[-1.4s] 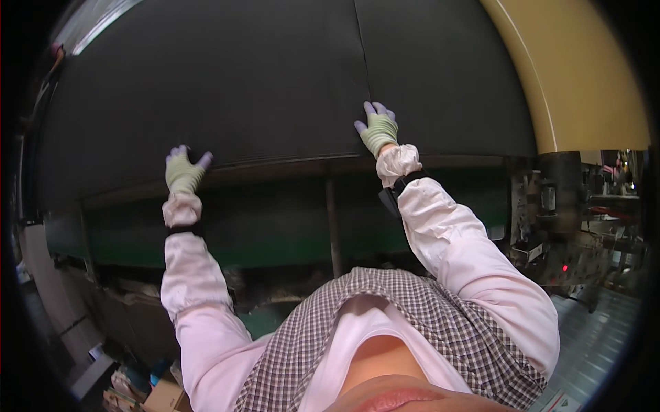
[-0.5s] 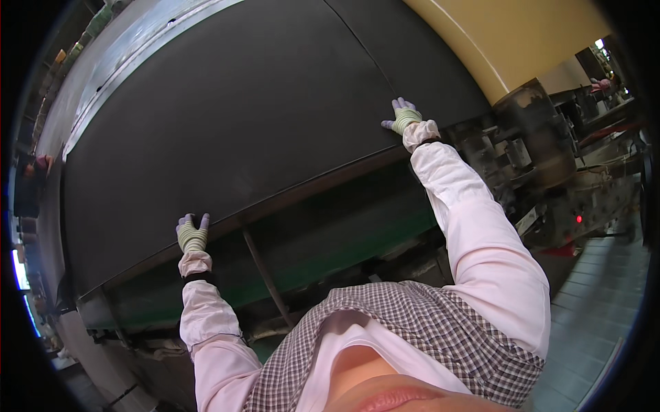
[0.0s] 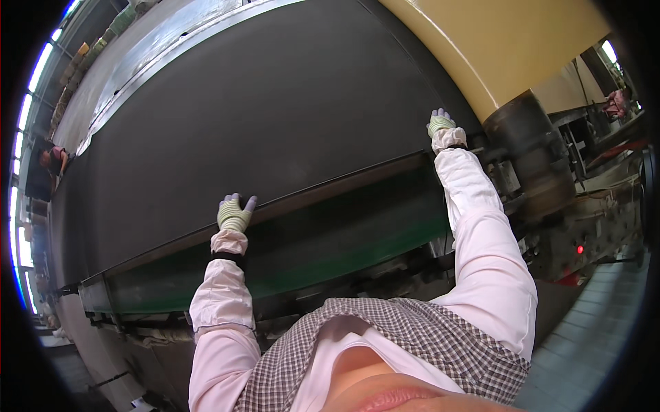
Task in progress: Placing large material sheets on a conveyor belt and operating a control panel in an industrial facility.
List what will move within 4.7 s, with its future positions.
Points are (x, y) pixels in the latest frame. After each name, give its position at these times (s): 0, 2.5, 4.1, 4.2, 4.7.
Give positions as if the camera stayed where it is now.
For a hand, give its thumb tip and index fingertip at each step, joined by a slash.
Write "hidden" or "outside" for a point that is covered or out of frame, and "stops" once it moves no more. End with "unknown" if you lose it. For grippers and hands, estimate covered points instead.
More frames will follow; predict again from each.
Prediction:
large black material sheet: (258, 113) hidden (54, 123) (62, 117) hidden

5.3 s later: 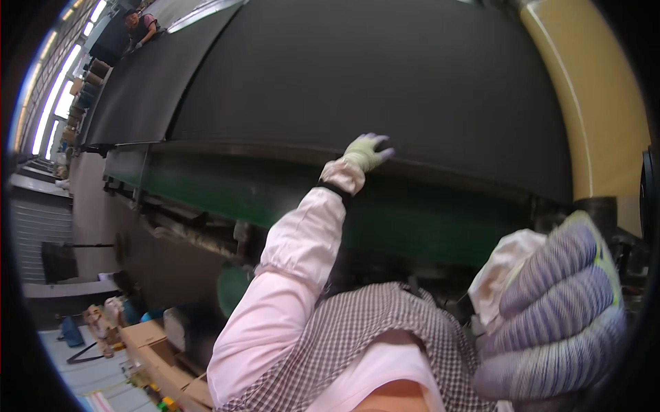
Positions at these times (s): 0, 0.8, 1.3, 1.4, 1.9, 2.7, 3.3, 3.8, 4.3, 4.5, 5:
large black material sheet: (371, 77) (322, 63) (362, 59) (365, 67) (445, 76) (512, 70) hidden hidden hidden hidden hidden
large black material sheet: (155, 82) (153, 99) (181, 87) (168, 102) (201, 88) (252, 68) (338, 63) (307, 80) (272, 76) (222, 84) (222, 84)
large black material sheet: hidden hidden hidden hidden hidden (106, 146) (106, 146) (106, 146) (106, 146) (106, 146) (143, 122)
left hand: (379, 154)/(371, 140) (247, 138)/(226, 123) (226, 132)/(214, 125) (230, 139)/(218, 134) (236, 143)/(224, 137) (279, 137)/(263, 126) (388, 148)/(367, 135) (372, 173)/(361, 150) (233, 149)/(217, 139) (206, 133)/(186, 129) (230, 135)/(210, 124)

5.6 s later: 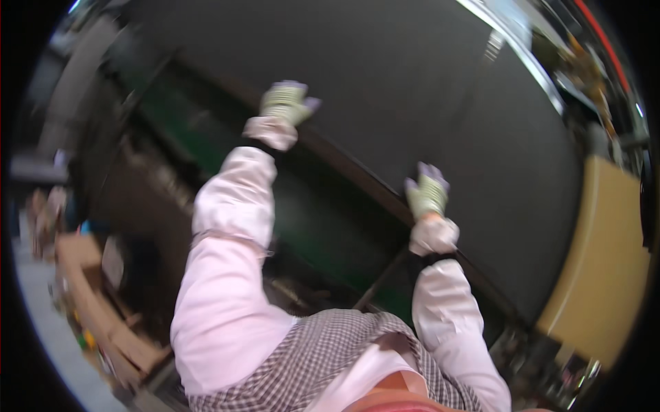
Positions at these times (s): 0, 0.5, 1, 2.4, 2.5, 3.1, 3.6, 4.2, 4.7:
large black material sheet: (505, 170) (546, 203) (540, 243) hidden hidden hidden hidden hidden hidden
large black material sheet: (320, 51) (362, 59) (473, 154) (520, 192) (501, 167) (462, 124) (462, 124) (508, 175) (528, 238)
large black material sheet: hidden hidden hidden (188, 4) (188, 4) (188, 4) (258, 20) (311, 52) (414, 106)
left hand: (317, 105)/(302, 93) (309, 113)/(294, 100) (309, 117)/(297, 102) (474, 266)/(476, 246) (455, 259)/(458, 237) (292, 102)/(275, 78) (324, 98)/(299, 59) (332, 114)/(323, 93) (308, 124)/(301, 108)
right hand: (406, 181)/(422, 165) (450, 237)/(471, 218) (477, 264)/(493, 247) (489, 259)/(494, 250) (495, 264)/(500, 257) (480, 231)/(491, 217) (367, 139)/(369, 117) (404, 169)/(425, 147) (453, 231)/(464, 209)

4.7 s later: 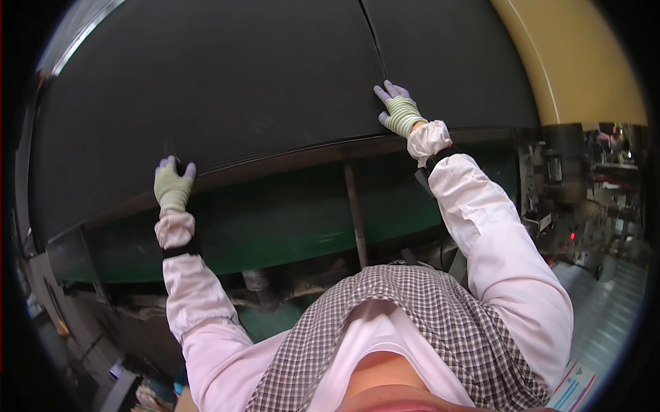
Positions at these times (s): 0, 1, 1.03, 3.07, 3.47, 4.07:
large black material sheet: (459, 62) (507, 61) (508, 62) hidden hidden hidden
large black material sheet: (206, 82) (368, 36) (372, 37) outside outside (431, 2)
large black material sheet: hidden (30, 140) (30, 140) (30, 140) (30, 140) (147, 73)
left hand: (187, 166)/(172, 161) (273, 143)/(249, 132) (280, 141)/(257, 130) unknown
right hand: (384, 115)/(376, 88) (486, 107)/(482, 86) (489, 107)/(484, 86) unknown

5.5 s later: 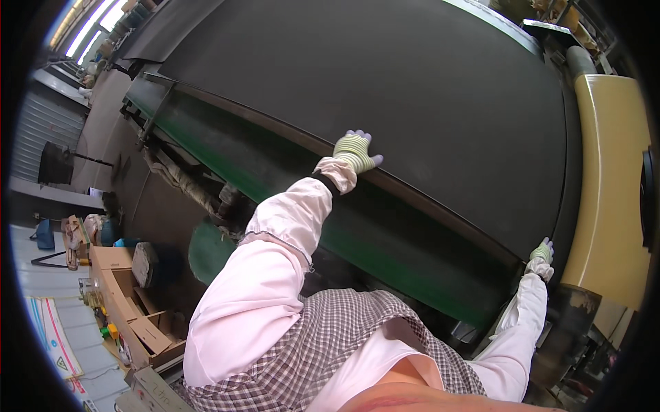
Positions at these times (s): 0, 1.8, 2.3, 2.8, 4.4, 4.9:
large black material sheet: (392, 93) (462, 95) (462, 95) (498, 97) (572, 180) hidden
large black material sheet: (165, 29) (165, 29) (165, 29) (295, 37) (414, 61) (380, 19)

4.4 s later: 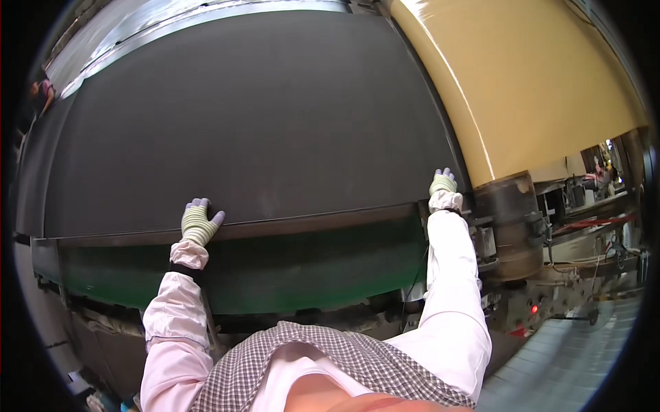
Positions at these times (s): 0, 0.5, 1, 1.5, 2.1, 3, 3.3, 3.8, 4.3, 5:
large black material sheet: (247, 124) (203, 104) (162, 124) (147, 135) (156, 126) (198, 80) (198, 80) (198, 80) hidden hidden
large black material sheet: (39, 170) (39, 170) (39, 170) (51, 201) (80, 186) (99, 149) (121, 145) (163, 123) (149, 132) (143, 130)
left hand: (228, 215)/(213, 203) (306, 197)/(292, 186) (205, 207)/(195, 195) (102, 207)/(86, 201) (126, 203)/(108, 188) (134, 202)/(116, 194) (120, 200)/(108, 195) (170, 217)/(156, 204) (252, 197)/(233, 186) (198, 205)/(186, 195)
right hand: (440, 181)/(444, 169) (385, 185)/(382, 167) (335, 205)/(328, 185) (206, 216)/(190, 200) (152, 214)/(151, 188) (246, 194)/(274, 163) (304, 186)/(331, 156) (395, 175)/(400, 161) (365, 161)/(361, 150) (343, 165)/(347, 157)

